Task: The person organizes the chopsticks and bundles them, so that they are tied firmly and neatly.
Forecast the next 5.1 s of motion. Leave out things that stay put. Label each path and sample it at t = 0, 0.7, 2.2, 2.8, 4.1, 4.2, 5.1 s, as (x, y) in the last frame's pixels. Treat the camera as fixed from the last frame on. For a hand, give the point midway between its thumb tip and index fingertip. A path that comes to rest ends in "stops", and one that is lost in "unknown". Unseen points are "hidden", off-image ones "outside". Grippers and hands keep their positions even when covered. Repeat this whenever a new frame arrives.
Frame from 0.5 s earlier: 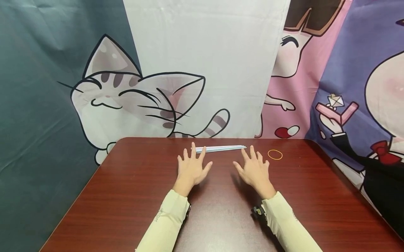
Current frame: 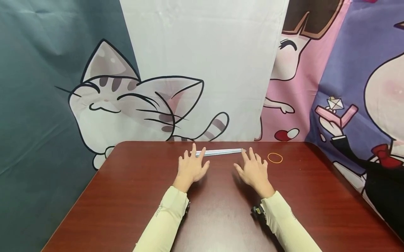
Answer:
left hand: (206, 155) (195, 152) (195, 156) (194, 159) (195, 164) stops
right hand: (239, 157) (246, 152) (243, 152) (242, 155) (243, 160) stops

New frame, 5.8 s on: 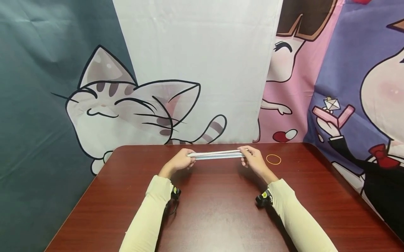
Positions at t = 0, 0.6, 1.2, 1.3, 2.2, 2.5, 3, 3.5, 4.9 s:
left hand: (195, 160) (204, 155) (197, 147) (195, 147) (189, 150) (194, 148) (192, 151) (196, 148) (190, 146)
right hand: (240, 150) (246, 149) (244, 147) (244, 147) (234, 153) (235, 153) (236, 152) (238, 151) (232, 154)

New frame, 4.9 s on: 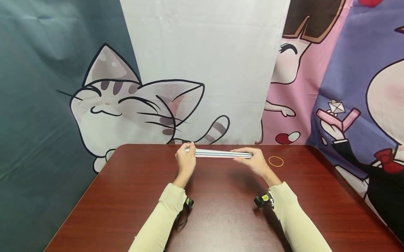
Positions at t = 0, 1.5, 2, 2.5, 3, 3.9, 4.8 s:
left hand: (193, 146) (199, 152) (200, 151) (198, 152) (198, 152) (194, 153) (194, 153)
right hand: (235, 155) (238, 152) (237, 150) (236, 151) (237, 153) (265, 148) (284, 166)

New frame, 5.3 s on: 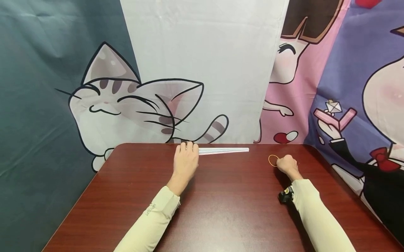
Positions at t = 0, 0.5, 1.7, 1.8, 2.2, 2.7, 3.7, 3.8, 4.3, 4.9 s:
yellow rubber band: (273, 160) (273, 149) (233, 153) (232, 153) (230, 153) (237, 155) (243, 150) (243, 150) (241, 149) (236, 153)
right hand: (280, 163) (274, 145) (230, 157) (229, 156) (227, 156) (234, 158) (243, 150) (243, 149) (238, 150) (233, 157)

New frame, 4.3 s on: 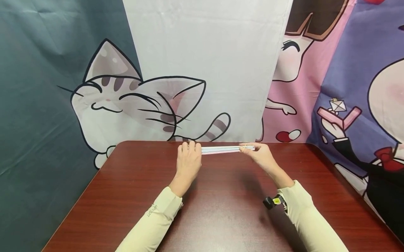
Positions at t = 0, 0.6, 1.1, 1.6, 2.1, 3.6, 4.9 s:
yellow rubber band: (243, 148) (238, 152) (240, 152) (236, 153) (236, 154) (244, 146) (238, 151)
right hand: (240, 148) (235, 156) (237, 157) (234, 155) (233, 157) (246, 146) (236, 154)

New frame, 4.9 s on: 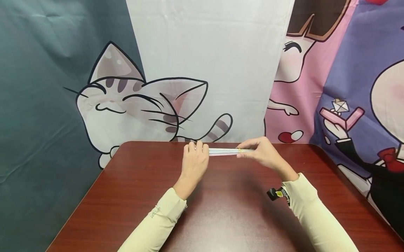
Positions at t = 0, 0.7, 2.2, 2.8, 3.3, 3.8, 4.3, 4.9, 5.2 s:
yellow rubber band: (240, 151) (240, 152) (237, 153) (231, 151) (231, 153) stops
right hand: (238, 154) (239, 156) (235, 158) (240, 155) (231, 156) (233, 157) (234, 157) (237, 155) (245, 158)

